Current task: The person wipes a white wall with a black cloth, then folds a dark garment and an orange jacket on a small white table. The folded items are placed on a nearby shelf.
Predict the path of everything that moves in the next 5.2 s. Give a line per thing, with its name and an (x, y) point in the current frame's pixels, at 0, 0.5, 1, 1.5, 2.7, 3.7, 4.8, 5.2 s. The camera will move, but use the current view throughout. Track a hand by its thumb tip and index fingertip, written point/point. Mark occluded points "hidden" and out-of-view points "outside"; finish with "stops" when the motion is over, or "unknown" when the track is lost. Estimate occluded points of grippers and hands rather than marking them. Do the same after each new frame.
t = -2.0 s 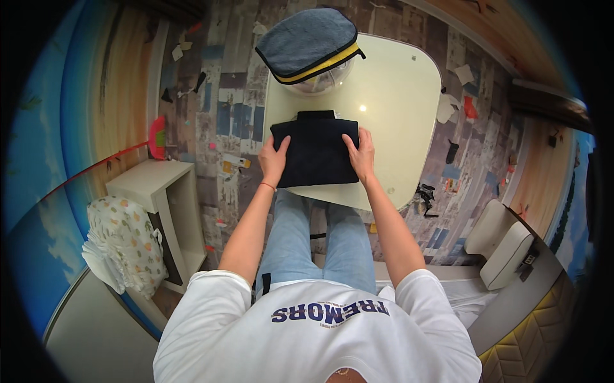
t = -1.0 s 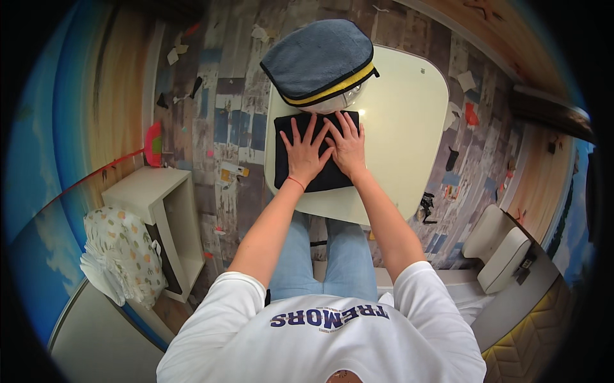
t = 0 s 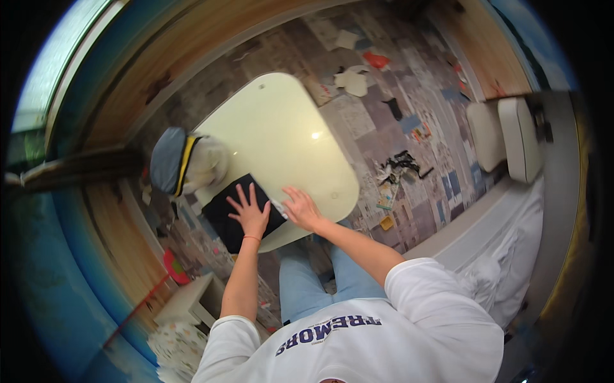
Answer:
orange jacket with navy trim: hidden (456, 348) (456, 348) (456, 348) (466, 367) (435, 324) (396, 329) (398, 312)
left hand: (266, 203)/(250, 184) (259, 191)/(253, 170) (294, 232)/(301, 226) (307, 226)/(305, 223) (438, 319)/(428, 320) (413, 305)/(423, 289) (431, 309)/(450, 299) (385, 296)/(375, 271)
right hand: (286, 210)/(285, 202) (357, 258)/(357, 257) (354, 291)/(349, 292) (406, 333)/(401, 331) (440, 351)/(436, 351) (479, 358)/(471, 360) (422, 301)/(421, 272) (427, 294)/(414, 284)

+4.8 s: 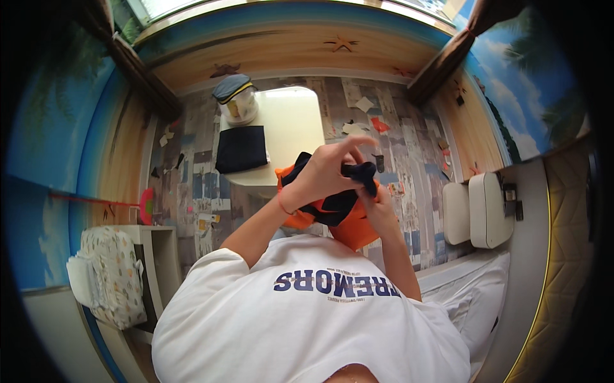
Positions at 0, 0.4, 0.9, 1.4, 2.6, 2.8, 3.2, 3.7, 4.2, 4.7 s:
folded dark navy garment: (242, 149) (242, 149) (242, 149) (242, 149) (178, 228) (164, 263) (99, 315) (70, 292) stops
orange jacket with navy trim: (328, 199) (332, 217) (274, 221) (208, 229) (152, 325) (156, 354) outside outside outside outside
left hand: (358, 182)/(368, 148) (324, 206)/(322, 173) (252, 242)/(247, 256) (194, 260)/(206, 271) (176, 340)/(178, 325) (181, 367)/(180, 354) outside outside unknown
right hand: (353, 190)/(355, 177) (360, 209)/(349, 198) (293, 166)/(290, 174) (272, 157)/(290, 162) (190, 211)/(195, 214) (174, 253)/(177, 255) (97, 295)/(97, 294) (95, 302)/(102, 306) (107, 368)/(107, 368) (103, 356)/(103, 354)

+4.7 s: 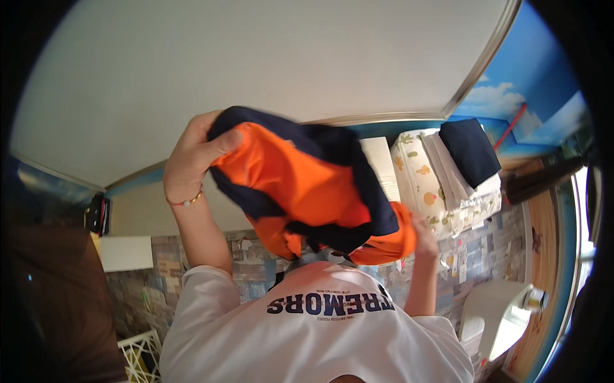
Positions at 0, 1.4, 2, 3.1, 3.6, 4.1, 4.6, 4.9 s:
orange jacket with navy trim: (307, 190) (313, 181) (304, 196) (299, 190) (303, 185) (295, 192) (290, 190) (287, 192)
left hand: (239, 137)/(247, 130) (288, 184)/(287, 169) (267, 213)/(262, 196) (274, 190)/(271, 172) (254, 181)/(253, 167) (242, 176)/(232, 166) (261, 217)/(253, 202) (253, 225)/(243, 210)
right hand: (406, 223)/(399, 211) (351, 184)/(361, 172) (349, 196)/(362, 193) (351, 167)/(366, 156) (375, 175)/(387, 170) (384, 213)/(388, 217) (331, 190)/(335, 176) (326, 190)/(330, 175)

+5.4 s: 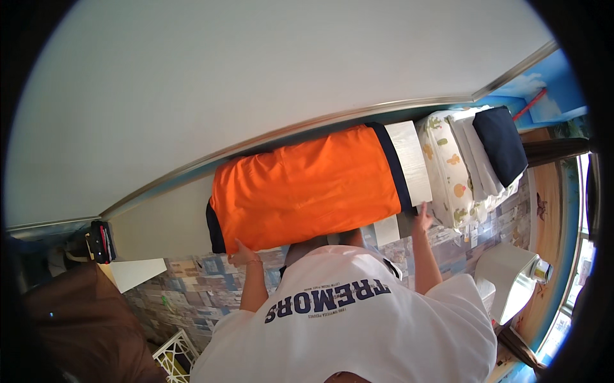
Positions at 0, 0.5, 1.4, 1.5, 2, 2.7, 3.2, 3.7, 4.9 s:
orange jacket with navy trim: (307, 190) (303, 189) (300, 178) (293, 174) (310, 193) (308, 196) (314, 200) (316, 199) (308, 179)
left hand: (232, 237)/(227, 252) (242, 241)/(243, 243) (201, 201)/(211, 191) (186, 192)/(196, 181) (240, 237)/(249, 232) (274, 263)/(273, 260) (276, 275)/(281, 278) (281, 284)/(281, 284) (247, 218)/(247, 220)
right hand: (423, 201)/(421, 208) (404, 194)/(402, 195) (404, 138)/(392, 139) (409, 122)/(398, 123) (402, 193)/(402, 193) (405, 214)/(406, 216) (410, 221)/(410, 223) (414, 226)/(412, 226) (338, 209)/(338, 208)

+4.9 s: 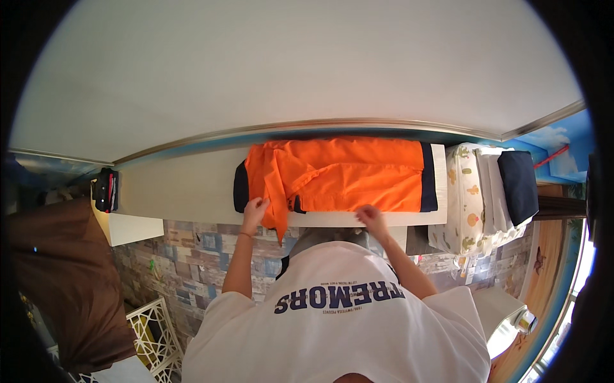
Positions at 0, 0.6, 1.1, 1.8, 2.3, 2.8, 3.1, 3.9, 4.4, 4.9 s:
left hand: (267, 198)/(266, 200) (278, 189)/(266, 180) (271, 168)/(268, 158) (321, 195)/(320, 185) (284, 165)/(296, 161) (257, 183)/(268, 181) (261, 176)/(270, 175) (284, 191)/(285, 193) (277, 197)/(273, 188) (259, 195)/(263, 189)
right hand: (357, 211)/(357, 211) (338, 200)/(337, 177) (417, 134)/(403, 120) (409, 150)/(400, 140) (437, 183)/(435, 181) (424, 196)/(419, 206) (430, 190)/(427, 192) (323, 213)/(326, 214) (322, 204)/(329, 207) (321, 200)/(322, 204)

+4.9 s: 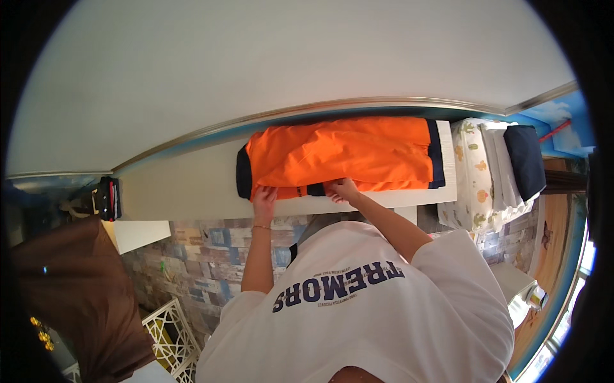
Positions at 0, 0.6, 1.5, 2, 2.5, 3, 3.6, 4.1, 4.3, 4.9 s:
orange jacket with navy trim: (341, 155) (344, 155) (340, 155) (339, 155) (344, 170) (346, 170) (348, 174) (345, 186) stops
left hand: (263, 186)/(267, 180) (261, 180)/(269, 175) (259, 185)/(265, 185) (257, 183)/(266, 189) (261, 213)/(267, 217) (251, 172)/(240, 168) (270, 130)/(265, 132) (265, 184)/(258, 187) (277, 207)/(268, 199) (282, 184)/(274, 181)
right hand: (326, 185)/(328, 189) (434, 167)/(432, 163) (429, 166)/(436, 164) (429, 171)/(438, 173) (434, 201)/(440, 205) (437, 160)/(443, 151) (430, 126)/(426, 120) (450, 171)/(449, 166) (438, 190)/(435, 183) (315, 146)/(311, 150)

